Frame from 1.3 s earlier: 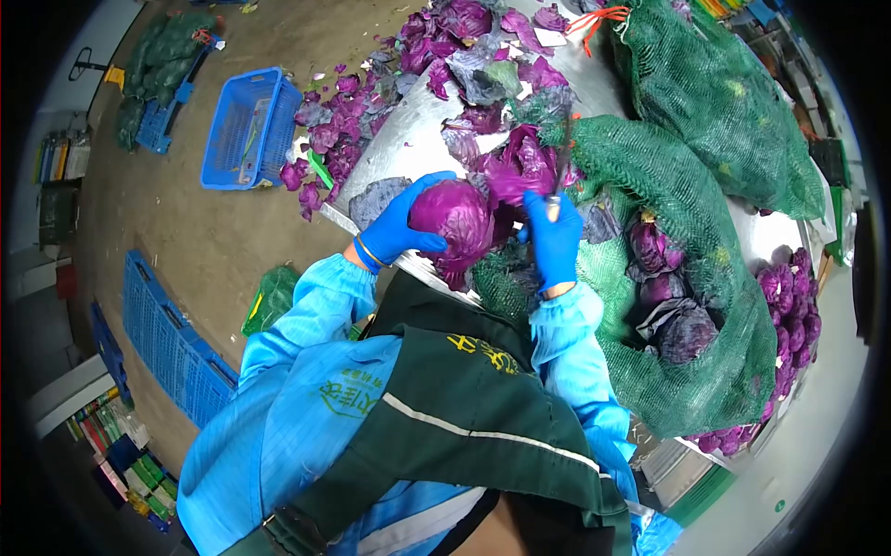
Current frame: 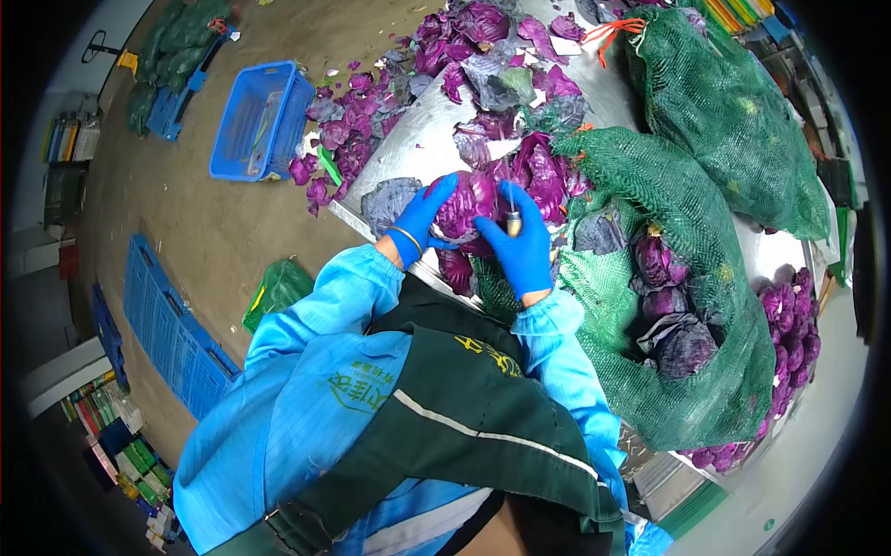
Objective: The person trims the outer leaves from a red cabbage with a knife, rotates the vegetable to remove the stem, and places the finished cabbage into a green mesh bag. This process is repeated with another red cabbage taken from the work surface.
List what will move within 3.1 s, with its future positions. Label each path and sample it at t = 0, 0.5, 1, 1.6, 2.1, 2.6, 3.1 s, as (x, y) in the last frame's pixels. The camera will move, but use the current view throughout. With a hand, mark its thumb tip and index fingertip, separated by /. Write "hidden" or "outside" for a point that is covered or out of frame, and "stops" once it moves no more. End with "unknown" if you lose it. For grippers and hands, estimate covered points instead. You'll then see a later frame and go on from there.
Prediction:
red cabbage: (466, 207) (452, 186) (464, 172) (474, 191) (467, 209) (441, 205) (446, 198)
knife with wooden handle: (512, 213) (551, 187) (529, 192) (548, 204) (572, 203) (581, 214) (483, 192)
left hand: (450, 182)/(462, 186) (419, 170)/(440, 164) (438, 176)/(435, 134) (469, 224)/(456, 150) (382, 190)/(448, 166) (418, 181)/(473, 183) (483, 235)/(470, 185)
right hand: (487, 216)/(505, 193) (515, 211)/(542, 187) (499, 204)/(505, 187) (514, 213)/(522, 197) (550, 211)/(549, 223) (565, 185)/(562, 182) (490, 241)/(504, 193)

